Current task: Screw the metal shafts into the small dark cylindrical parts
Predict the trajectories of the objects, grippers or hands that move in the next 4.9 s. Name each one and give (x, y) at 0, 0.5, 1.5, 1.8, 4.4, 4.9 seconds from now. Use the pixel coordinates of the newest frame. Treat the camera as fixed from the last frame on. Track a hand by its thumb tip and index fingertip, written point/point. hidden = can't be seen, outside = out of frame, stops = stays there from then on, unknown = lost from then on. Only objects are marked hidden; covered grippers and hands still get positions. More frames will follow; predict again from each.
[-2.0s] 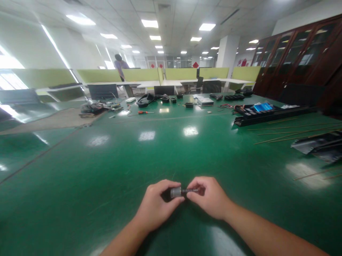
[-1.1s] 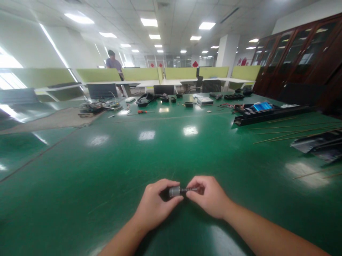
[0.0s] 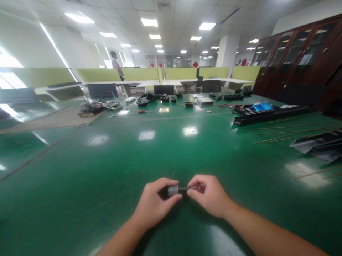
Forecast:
dark cylindrical part with metal shaft: (177, 189) (177, 189) (175, 187) (165, 175) hidden hidden
left hand: (179, 195)/(179, 185) (179, 194)/(178, 184) (177, 191)/(175, 182) (169, 179)/(166, 174) unknown
right hand: (190, 192)/(188, 191) (190, 191)/(189, 190) (191, 186)/(191, 186) (191, 184)/(192, 184) (182, 222)/(176, 213) (182, 225)/(176, 213)

